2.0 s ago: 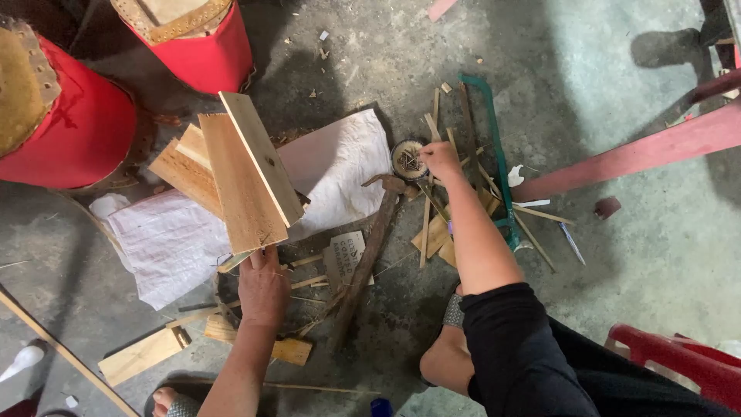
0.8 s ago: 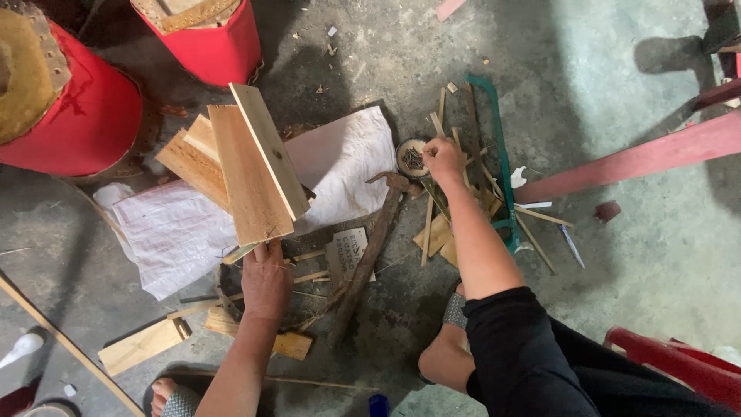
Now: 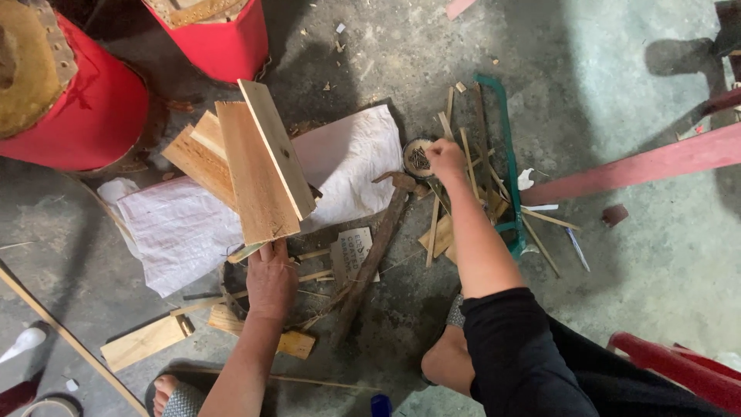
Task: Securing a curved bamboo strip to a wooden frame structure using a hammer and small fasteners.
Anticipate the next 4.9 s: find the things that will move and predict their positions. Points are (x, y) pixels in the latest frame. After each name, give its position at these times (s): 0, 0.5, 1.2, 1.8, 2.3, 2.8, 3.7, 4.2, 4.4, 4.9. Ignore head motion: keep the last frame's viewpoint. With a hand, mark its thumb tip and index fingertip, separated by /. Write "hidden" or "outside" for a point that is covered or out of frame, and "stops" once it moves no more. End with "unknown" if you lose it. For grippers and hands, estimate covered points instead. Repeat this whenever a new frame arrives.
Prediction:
small metal nail: (424, 151) (378, 196) hidden hidden hidden hidden hidden hidden hidden hidden
left hand: (286, 263)/(280, 232) (288, 265)/(277, 231) (283, 256)/(275, 224) (282, 251)/(275, 228) stops
right hand: (426, 151)/(428, 152) (382, 197)/(378, 196) (299, 241)/(303, 239) (304, 220)/(307, 220) (297, 216)/(298, 213) (301, 218)/(300, 214) (348, 257)/(346, 256) (298, 221)/(308, 173) (284, 212)/(295, 161) (297, 196)/(296, 178)

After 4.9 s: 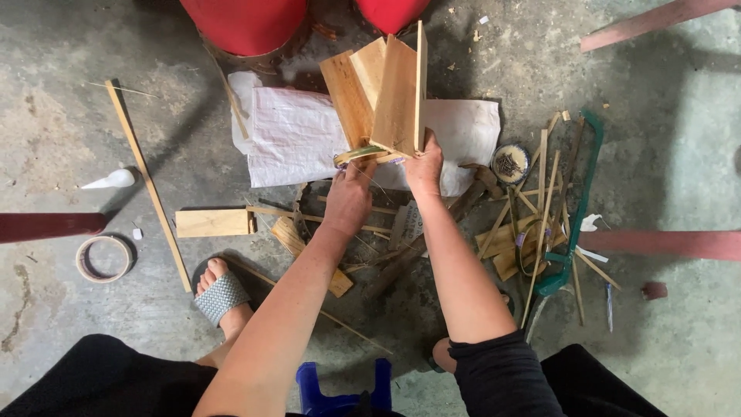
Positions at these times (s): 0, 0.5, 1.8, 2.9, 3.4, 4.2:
left hand: (370, 188)/(378, 163) (366, 183)/(377, 162) (364, 181)/(376, 164) (362, 159)/(367, 155) (362, 173)/(365, 151) (363, 177)/(363, 153)
right hand: (401, 146)/(408, 128) (407, 143)/(415, 134) (394, 145)/(409, 134) (391, 153)/(410, 133) (388, 154)/(405, 128) (389, 147)/(406, 130)

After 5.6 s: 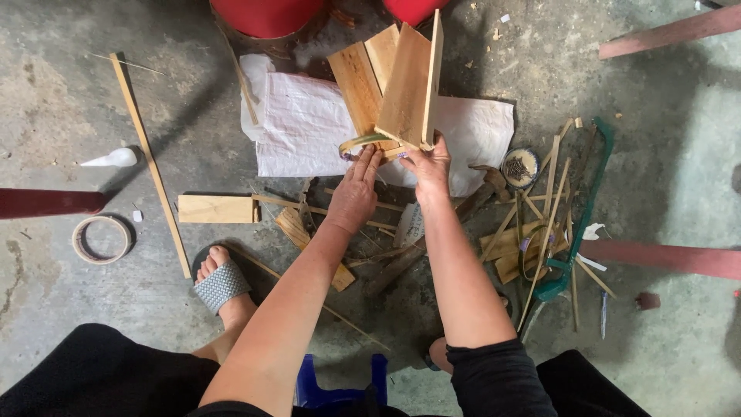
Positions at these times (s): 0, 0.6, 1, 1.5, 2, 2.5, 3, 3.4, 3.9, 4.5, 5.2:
left hand: (369, 189)/(378, 151) (371, 189)/(379, 150) (370, 189)/(380, 149) (376, 165)/(382, 148) (370, 156)/(377, 151) (371, 177)/(373, 150) stops
right hand: (403, 146)/(421, 127) (405, 142)/(424, 124) (403, 142)/(421, 124) (402, 140)/(418, 128) (399, 143)/(416, 134) (399, 142)/(413, 131) (401, 143)/(414, 132) (401, 143)/(414, 132) (408, 162)/(419, 160) (392, 157)/(395, 155) (395, 162)/(394, 154)

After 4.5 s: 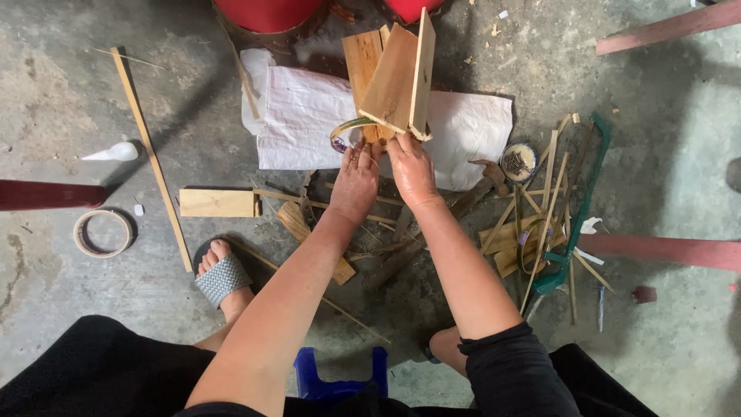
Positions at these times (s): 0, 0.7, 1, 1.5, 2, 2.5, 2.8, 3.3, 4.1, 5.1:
left hand: (374, 171)/(379, 143) (370, 171)/(378, 147) (369, 174)/(381, 145) (370, 175)/(377, 149) (369, 171)/(378, 144) (370, 170)/(382, 143) (369, 174)/(381, 144) (373, 171)/(384, 146) (372, 171)/(380, 146) (378, 153)/(382, 146)
right hand: (389, 146)/(392, 144) (393, 151)/(391, 143) (392, 151)/(390, 145) (395, 151)/(390, 139) (470, 216)/(471, 212) (460, 241)/(460, 238) (435, 219)/(437, 215) (414, 218)/(418, 217) (392, 160)/(386, 153) (388, 143)/(387, 142)

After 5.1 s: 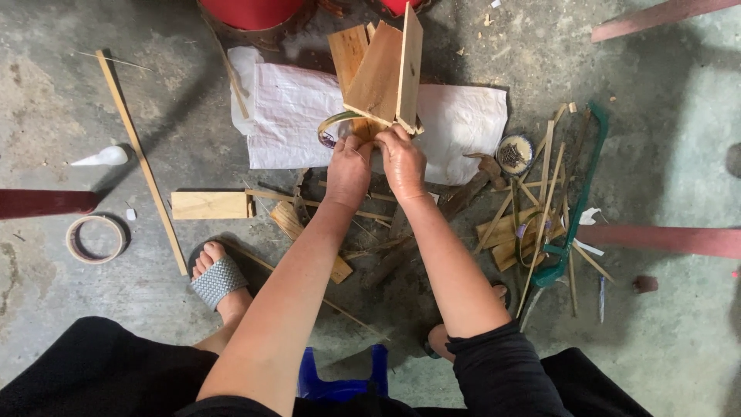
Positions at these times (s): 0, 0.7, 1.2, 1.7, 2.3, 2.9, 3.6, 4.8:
claw hammer with wooden handle: (449, 204) (449, 204) (449, 204) (449, 204) (446, 213) (469, 215) (402, 182) (403, 178)
right hand: (377, 142)/(376, 140) (381, 143)/(376, 139) (389, 148)/(373, 136) (387, 150)/(376, 135) (447, 192)/(484, 191) (450, 199)/(457, 202) (391, 190)/(408, 171) (391, 185)/(407, 165)

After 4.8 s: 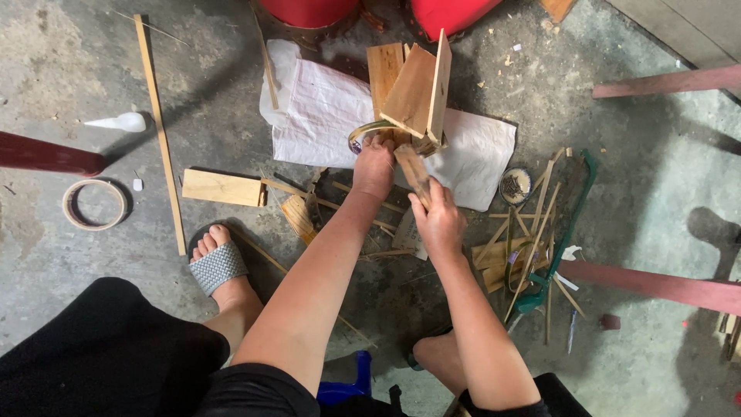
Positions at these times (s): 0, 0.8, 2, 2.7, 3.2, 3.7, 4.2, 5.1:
claw hammer with wooden handle: (425, 191) (426, 182) (425, 184) (427, 184) (429, 185) (430, 187) (432, 183) (448, 240)
left hand: (390, 151)/(391, 150) (385, 149)/(389, 127) (383, 162)/(390, 122) (382, 154)/(365, 141) (383, 161)/(367, 151) (380, 164)/(360, 167) (380, 153)/(370, 158) (371, 150)/(368, 152)
right hand: (410, 196)/(428, 180) (411, 189)/(429, 170) (412, 192)/(430, 174) (413, 192)/(431, 175) (416, 191)/(432, 174) (418, 194)/(435, 177) (419, 189)/(433, 174) (443, 214)/(467, 204)

